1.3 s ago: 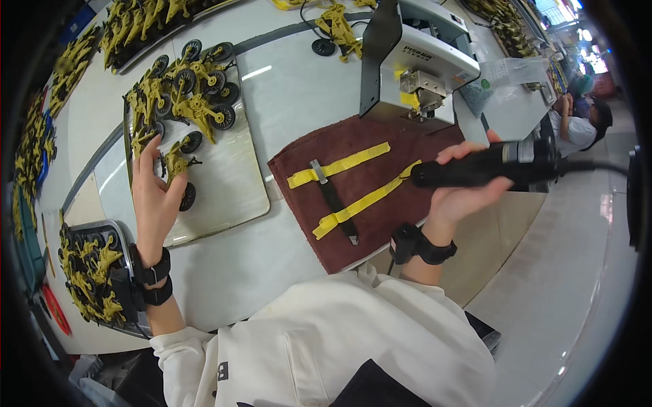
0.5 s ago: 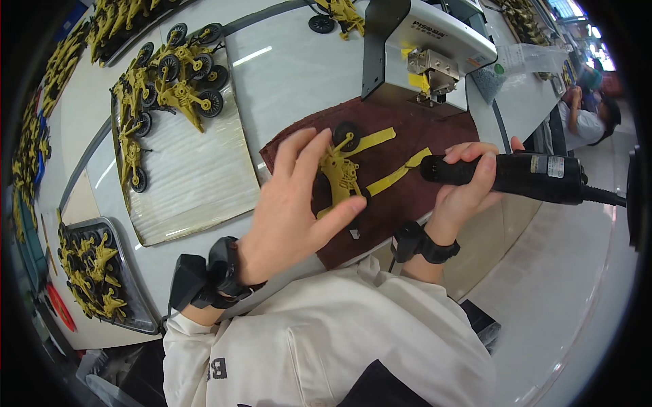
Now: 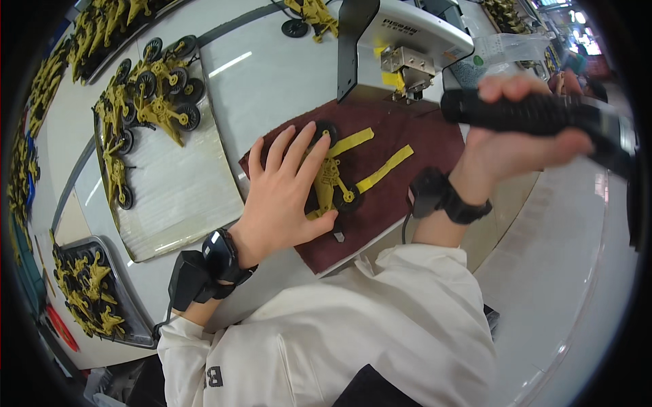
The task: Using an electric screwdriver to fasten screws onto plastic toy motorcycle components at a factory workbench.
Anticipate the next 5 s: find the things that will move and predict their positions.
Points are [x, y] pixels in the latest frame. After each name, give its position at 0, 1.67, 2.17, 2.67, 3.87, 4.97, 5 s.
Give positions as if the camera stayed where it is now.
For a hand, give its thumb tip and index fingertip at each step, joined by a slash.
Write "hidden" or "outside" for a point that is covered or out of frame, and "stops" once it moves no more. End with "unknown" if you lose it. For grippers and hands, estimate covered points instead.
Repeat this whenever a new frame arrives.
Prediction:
black electric screwdriver: [535, 115] [434, 143] [511, 67] [420, 156] [470, 127] [524, 65] [519, 62]
right hand: [596, 156]/[557, 66] [424, 187]/[412, 82] [539, 60]/[495, 28] [435, 232]/[419, 73] [514, 157]/[461, 50] [546, 48]/[529, 26] [524, 30]/[511, 17]

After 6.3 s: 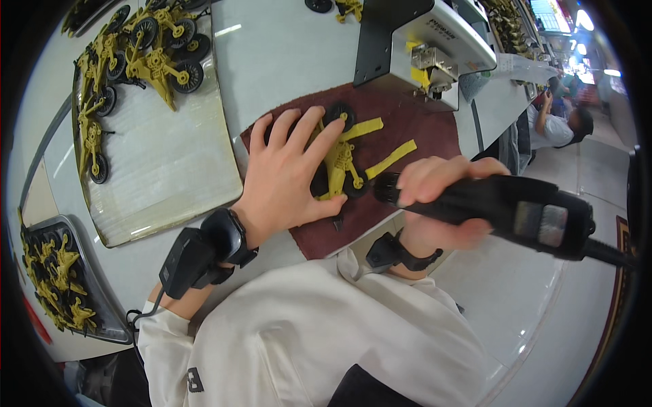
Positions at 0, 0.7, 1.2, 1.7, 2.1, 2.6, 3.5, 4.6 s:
black electric screwdriver: [489, 207] [499, 243] [470, 237] [500, 209] [501, 178] [502, 195] [551, 104] [490, 144]
yellow toy motorcycle: [338, 156] [338, 157] [341, 156] [343, 182] [40, 261] [44, 250] stops
yellow toy motorcycle: [91, 133] [91, 133] [91, 133] [91, 133] [91, 133] [81, 150] [342, 157] [339, 155]
left hand: [331, 194]/[341, 125] [331, 200]/[341, 122] [335, 194]/[342, 121] [338, 214]/[334, 135] [52, 257]/[26, 256] [89, 152]/[72, 118] [337, 196]/[341, 124] [339, 201]/[332, 127]
right hand: [497, 245]/[488, 147] [493, 308]/[530, 167] [440, 285]/[451, 160] [547, 242]/[543, 170] [548, 191]/[527, 138] [536, 205]/[520, 160] [560, 79]/[547, 63] [439, 157]/[455, 95]

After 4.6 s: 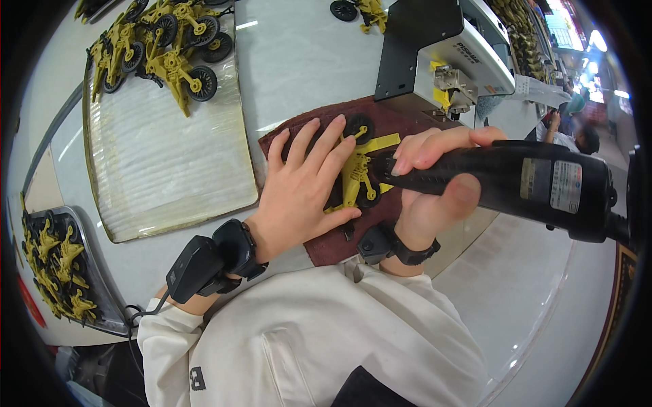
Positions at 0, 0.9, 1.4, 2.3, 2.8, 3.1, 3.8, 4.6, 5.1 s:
black electric screwdriver: [504, 178] [526, 194] [490, 198] [485, 188] [494, 252] [495, 269] [499, 256] [502, 183] [483, 182]
left hand: [350, 213]/[350, 141] [349, 211]/[350, 134] [354, 205]/[345, 180] [352, 216]/[350, 204] [348, 200]/[347, 200] [344, 191]/[345, 193] [345, 194]/[345, 201] [350, 207]/[345, 132] [350, 207]/[351, 136]
right hand: [457, 189]/[475, 124] [564, 213]/[547, 141] [553, 232]/[531, 129] [538, 210]/[491, 119] [538, 304]/[562, 220] [529, 341]/[565, 261] [536, 321]/[572, 229] [523, 229]/[498, 103] [447, 216]/[452, 100]

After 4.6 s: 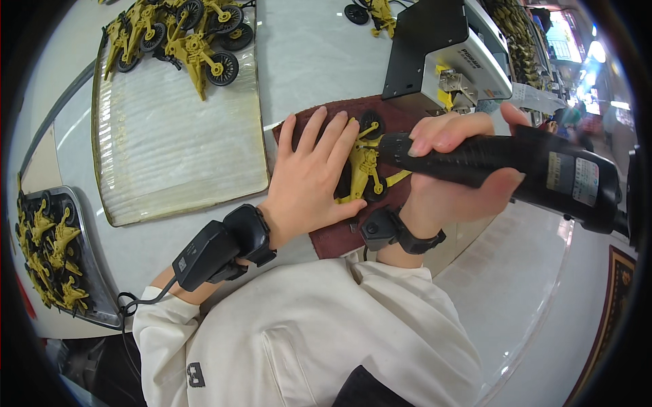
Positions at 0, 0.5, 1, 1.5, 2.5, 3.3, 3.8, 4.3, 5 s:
black electric screwdriver: [504, 166] [489, 162] [550, 117] [520, 143] [499, 125] [484, 110] [484, 111] [485, 119] [492, 135]
right hand: [526, 201]/[499, 100] [461, 188]/[460, 95] [567, 95]/[555, 80] [551, 155]/[526, 86] [523, 135]/[502, 74] [498, 111]/[478, 63] [541, 149]/[503, 51] [543, 157]/[503, 59] [548, 179]/[504, 81]

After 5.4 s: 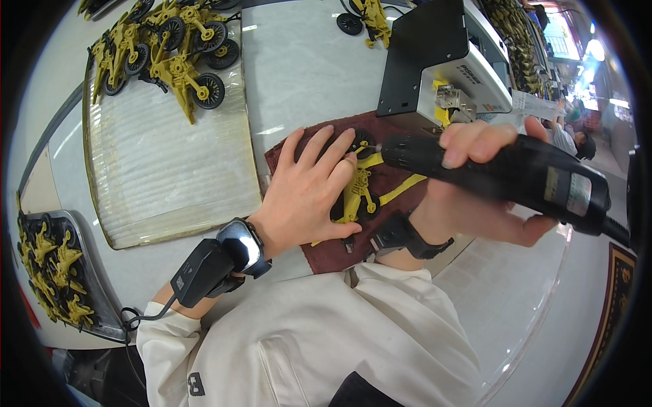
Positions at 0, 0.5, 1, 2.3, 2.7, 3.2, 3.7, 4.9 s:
black electric screwdriver: [497, 171] [488, 154] [486, 153] [489, 158] [487, 155] [488, 156] [484, 146] [480, 132]
right hand: [558, 219]/[536, 109] [543, 191]/[508, 91] [541, 193]/[502, 97] [547, 205]/[508, 96] [544, 200]/[503, 101] [548, 212]/[506, 105] [543, 180]/[498, 84] [549, 171]/[482, 69]

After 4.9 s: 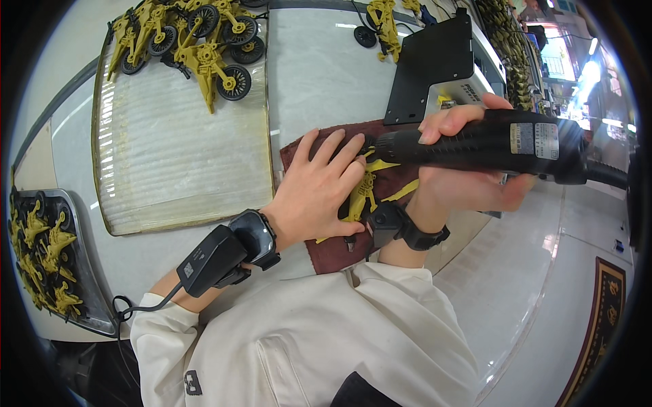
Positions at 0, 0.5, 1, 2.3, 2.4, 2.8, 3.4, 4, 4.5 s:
black electric screwdriver: [481, 142] [480, 140] [480, 144] [484, 145] [484, 145] [486, 148] [502, 163] [496, 157] [494, 154]
right hand: [537, 177]/[486, 91] [534, 175]/[484, 89] [535, 181]/[484, 94] [539, 185]/[489, 93] [541, 185]/[486, 95] [547, 191]/[489, 100] [561, 213]/[531, 111] [554, 204]/[520, 106] [552, 200]/[519, 106]

